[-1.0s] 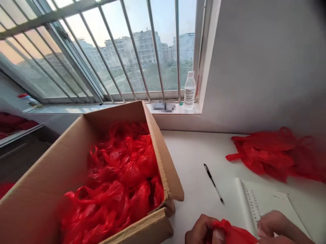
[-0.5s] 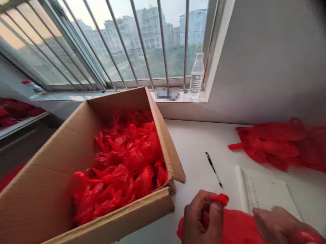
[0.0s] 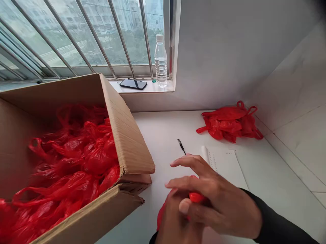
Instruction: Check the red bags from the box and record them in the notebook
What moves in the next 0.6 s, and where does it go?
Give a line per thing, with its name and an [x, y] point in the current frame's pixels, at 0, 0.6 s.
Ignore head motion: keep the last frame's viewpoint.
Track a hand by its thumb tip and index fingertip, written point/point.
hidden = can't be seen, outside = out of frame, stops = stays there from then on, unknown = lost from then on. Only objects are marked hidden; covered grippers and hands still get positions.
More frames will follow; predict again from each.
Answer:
red plastic bag: [183, 201] [199, 205]
left hand: [202, 202]/[199, 188] [192, 178]/[195, 171]
right hand: [183, 204]/[169, 186] [195, 181]/[198, 182]

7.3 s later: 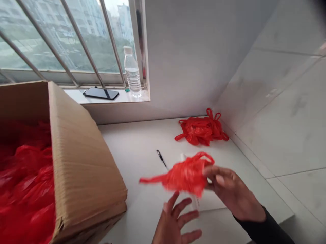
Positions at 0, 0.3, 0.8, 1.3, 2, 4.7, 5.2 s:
red plastic bag: [186, 176] [174, 206] [166, 206] [163, 212] [168, 203] [171, 205] [170, 205]
right hand: [215, 173]/[205, 171] [198, 200]/[199, 209] [181, 210]/[174, 207] [194, 189]/[189, 186] [182, 203]/[180, 192] [168, 187]/[169, 202] unknown

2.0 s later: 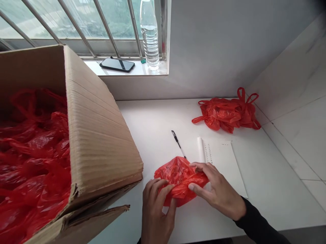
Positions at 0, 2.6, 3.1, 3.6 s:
left hand: [169, 197]/[171, 186] [161, 187]/[164, 181] [158, 188]/[160, 181] [155, 187]/[159, 179]
right hand: [194, 182]/[193, 172] [180, 166]/[180, 178] unknown

